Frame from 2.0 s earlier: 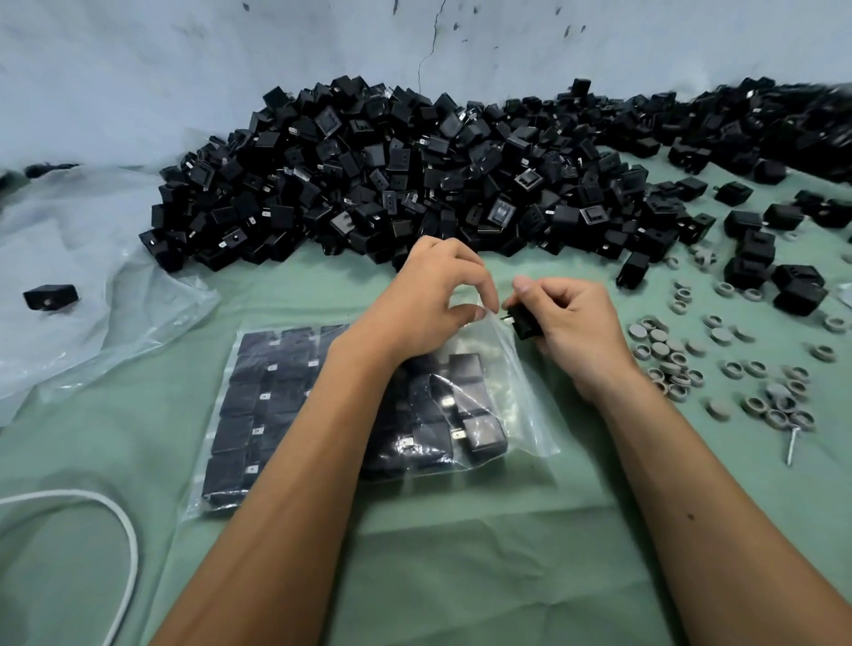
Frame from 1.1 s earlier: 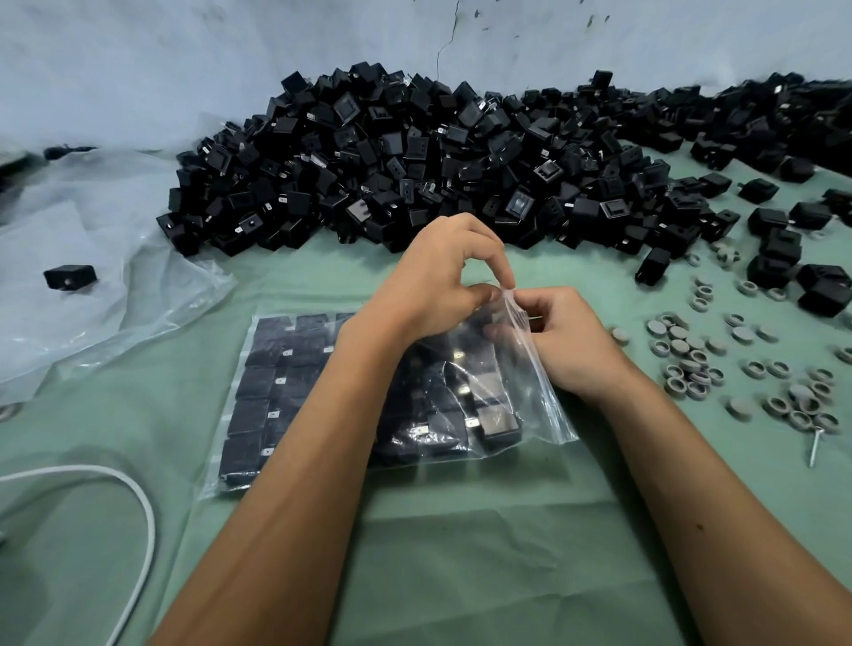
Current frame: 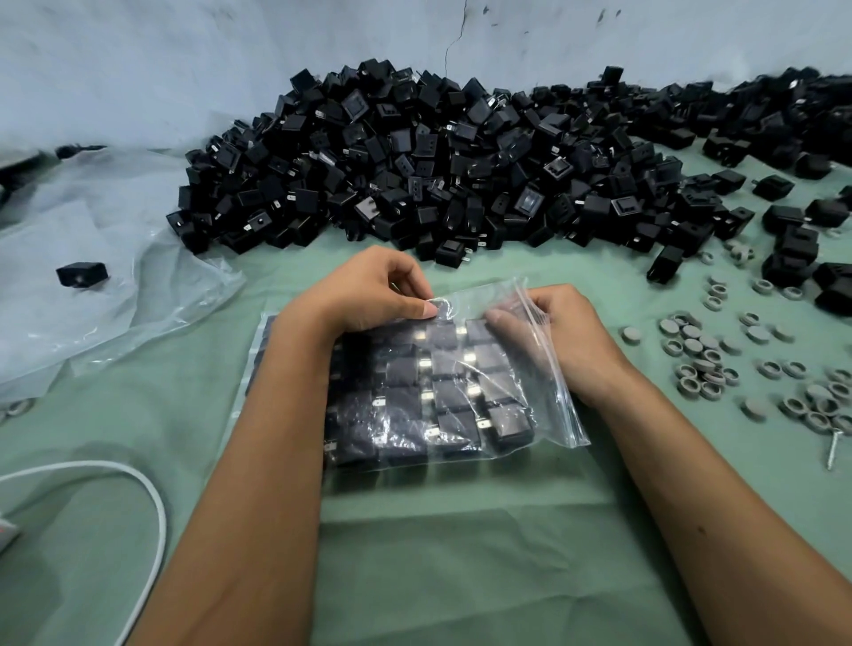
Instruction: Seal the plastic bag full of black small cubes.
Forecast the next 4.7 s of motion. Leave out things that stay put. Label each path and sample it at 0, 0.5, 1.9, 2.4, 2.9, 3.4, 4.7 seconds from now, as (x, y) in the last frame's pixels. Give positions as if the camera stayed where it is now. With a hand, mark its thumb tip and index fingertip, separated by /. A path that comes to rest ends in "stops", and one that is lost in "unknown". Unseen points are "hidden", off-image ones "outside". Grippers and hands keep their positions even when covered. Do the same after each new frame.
black cube charger: hidden hidden (364, 270) (559, 275) (552, 298) (533, 306) (489, 303)
left hand: (436, 312)/(429, 304) (435, 312)/(428, 300) (316, 265)/(324, 261) (468, 270)/(487, 262) (509, 303)/(538, 298) (513, 299)/(523, 296) (450, 287)/(459, 283)
right hand: (487, 313)/(495, 335) (555, 249)/(535, 249) (362, 259)/(356, 253) (557, 257)/(548, 243) (544, 298)/(539, 281) (518, 328)/(520, 293) (493, 306)/(494, 292)

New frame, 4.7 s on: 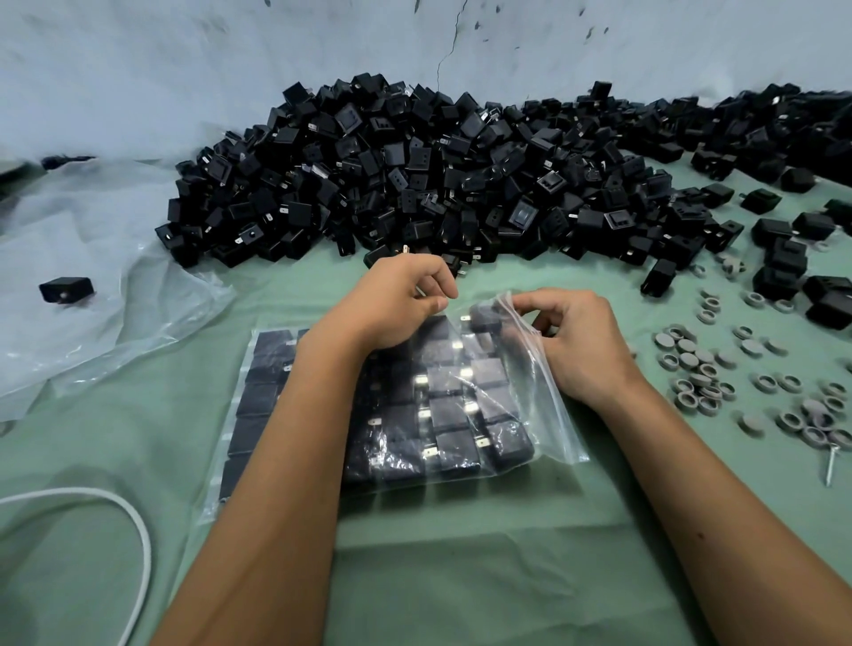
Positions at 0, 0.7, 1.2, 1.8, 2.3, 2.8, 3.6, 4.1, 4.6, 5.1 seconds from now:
black cube charger: hidden hidden hidden hidden hidden hidden (390, 274) (420, 261) (557, 324) (564, 368)
black cube charger: hidden hidden hidden hidden hidden hidden hidden (381, 292) (402, 295) (402, 295)
left hand: (445, 301)/(454, 297) (451, 301)/(461, 301) (461, 306)/(463, 302) (476, 313)/(468, 312) (481, 316)/(469, 312) (493, 353)/(481, 310) (373, 300)/(377, 293) (388, 300)/(384, 285) (504, 318)/(510, 295) (509, 333)/(551, 325)
right hand: (490, 321)/(490, 307) (495, 316)/(512, 298) (488, 317)/(500, 292) (499, 315)/(496, 287) (504, 318)/(500, 292) (507, 318)/(496, 286) (397, 289)/(390, 281) (414, 275)/(396, 258) (555, 331)/(537, 307) (571, 391)/(543, 349)

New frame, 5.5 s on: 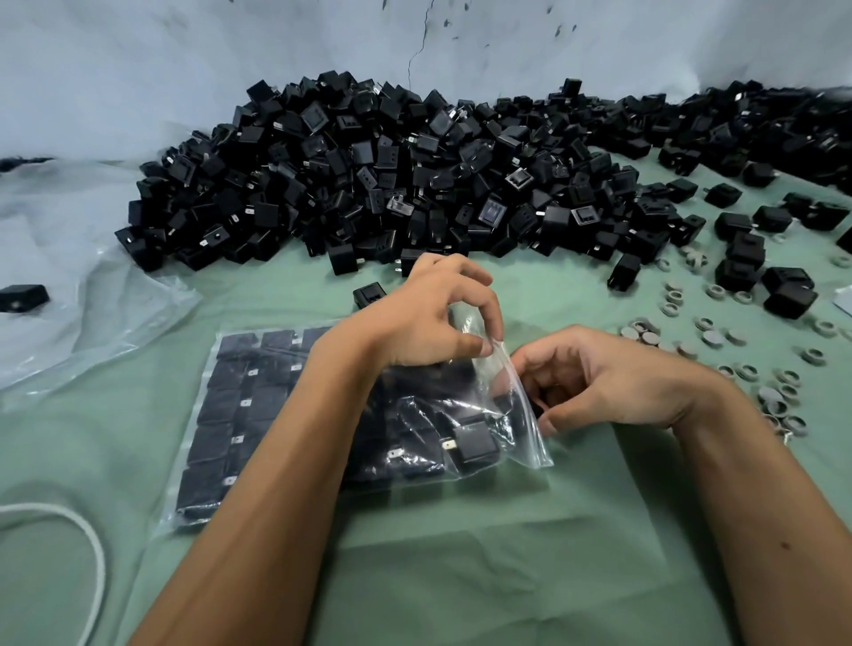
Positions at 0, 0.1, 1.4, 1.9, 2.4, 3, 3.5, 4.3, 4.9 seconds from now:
black cube charger: (519, 416) (520, 416) (512, 425) (509, 433) (510, 438) stops
black cube charger: (369, 296) (369, 296) (369, 296) (369, 296) (369, 296) (369, 296) (369, 296) (461, 271) (541, 288)
left hand: (491, 349)/(503, 341) (489, 349)/(499, 338) (502, 371)/(506, 351) (501, 370)/(506, 352) (509, 372)/(511, 355) (509, 370)/(509, 353) (508, 370)/(510, 354) (480, 281)/(471, 251) (457, 312)/(508, 290)
right hand: (530, 433)/(489, 399) (533, 432)/(493, 401) (509, 448)/(483, 418) (506, 428)/(496, 414) (497, 427)/(492, 420) (506, 434)/(490, 422) (501, 421)/(490, 418) (501, 295)/(498, 269) (546, 295)/(535, 271)

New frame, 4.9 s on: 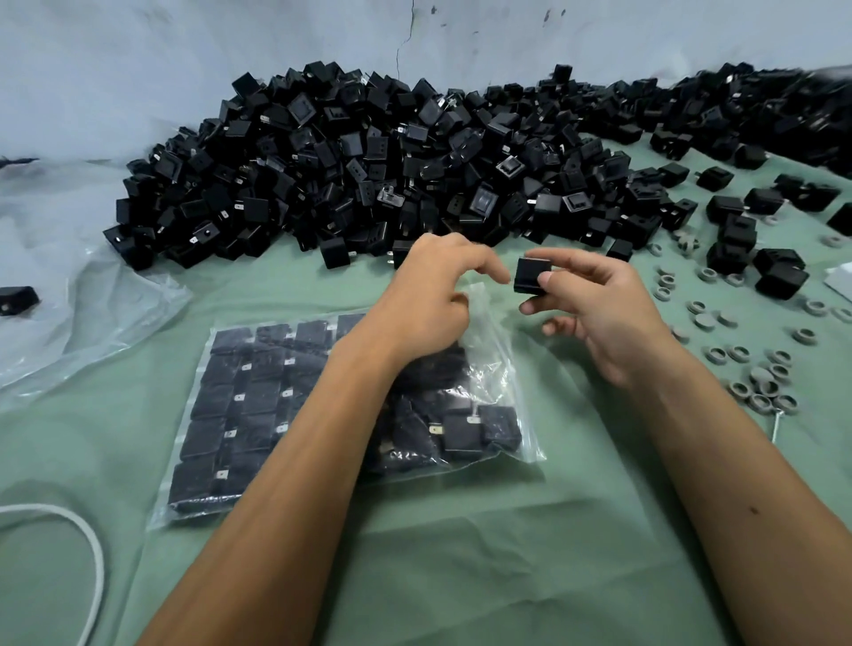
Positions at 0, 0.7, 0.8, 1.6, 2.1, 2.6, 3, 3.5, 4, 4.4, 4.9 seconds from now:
black cube charger: (532, 276) (495, 374) (494, 375) (493, 387) stops
black cube charger: hidden hidden hidden hidden hidden hidden hidden (491, 234) (517, 336) (486, 359) (483, 359)
left hand: (450, 302)/(500, 279) (479, 328)/(491, 318) (480, 328)/(490, 318) (482, 327)/(495, 318) (459, 303)/(464, 291) (299, 275)/(312, 278) (282, 276)/(293, 277) (395, 266)/(412, 260) (468, 314)/(487, 313) (471, 310)/(489, 307) (472, 310)/(491, 306)
right hand: (538, 282)/(527, 259) (508, 384)/(488, 343) (502, 386)/(486, 349) (489, 392)/(480, 374) (500, 325)/(497, 349) (367, 259)/(367, 263) (332, 272)/(332, 263) (479, 226)/(459, 210) (506, 321)/(510, 327) (474, 338)/(477, 350) (471, 345)/(472, 341)

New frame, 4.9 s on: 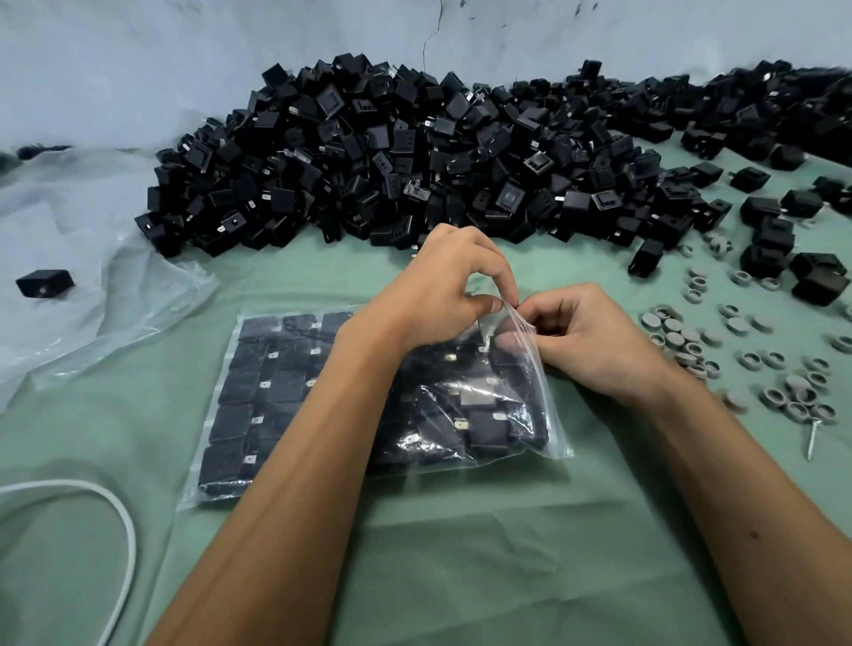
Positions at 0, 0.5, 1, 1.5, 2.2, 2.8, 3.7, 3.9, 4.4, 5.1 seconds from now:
black cube charger: hidden hidden hidden hidden (428, 248) (428, 248) (390, 237) (498, 209) (541, 314) (506, 327)
left hand: (498, 306)/(519, 303) (498, 304)/(515, 302) (501, 306)/(518, 303) (456, 330)/(480, 280) (423, 358)/(434, 300) (411, 369)/(432, 297) (398, 290)/(393, 266) (440, 279)/(452, 263) (494, 309)/(516, 310) (497, 302)/(505, 295)
right hand: (499, 341)/(498, 337) (525, 340)/(506, 339) (513, 355)/(511, 346) (504, 332)/(497, 337) (499, 341)/(486, 340) (520, 312)/(511, 323) (393, 249)/(381, 235) (479, 211)/(476, 195) (537, 297)/(537, 302) (505, 303)/(505, 300)

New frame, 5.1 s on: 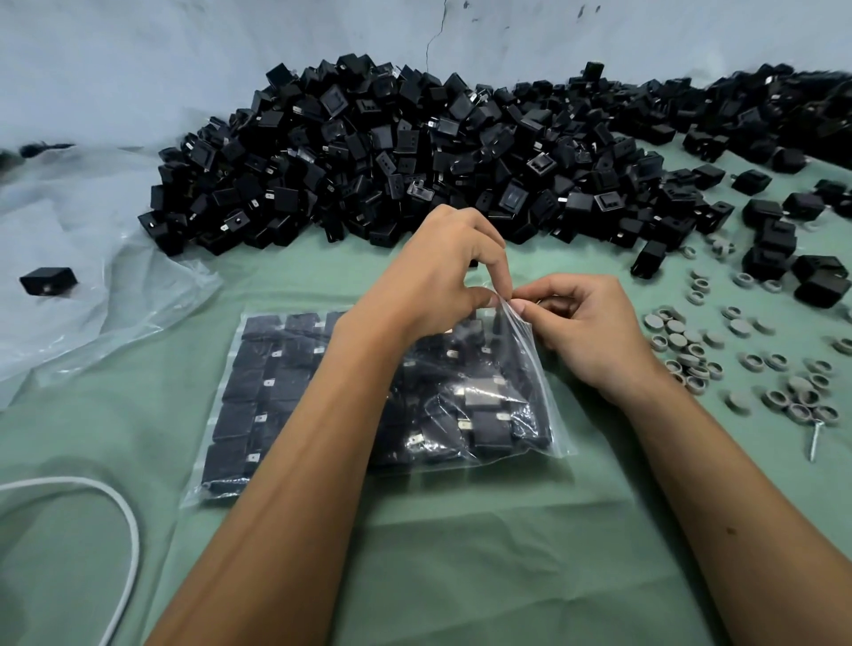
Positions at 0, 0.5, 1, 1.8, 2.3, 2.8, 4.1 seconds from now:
black cube charger: (460, 251) (460, 251) (460, 251) (460, 251) (427, 244) (397, 238) (525, 297)
left hand: (500, 302)/(508, 295) (502, 299)/(512, 284) (469, 314)/(469, 291) (434, 291)/(436, 281) (361, 278)/(361, 279) (375, 273)/(380, 273) (499, 296)/(509, 291)
right hand: (508, 303)/(508, 300) (498, 302)/(495, 306) (506, 309)/(499, 311) (473, 245)/(457, 243) (371, 269)/(362, 242) (391, 247)/(377, 240) (519, 323)/(515, 282)

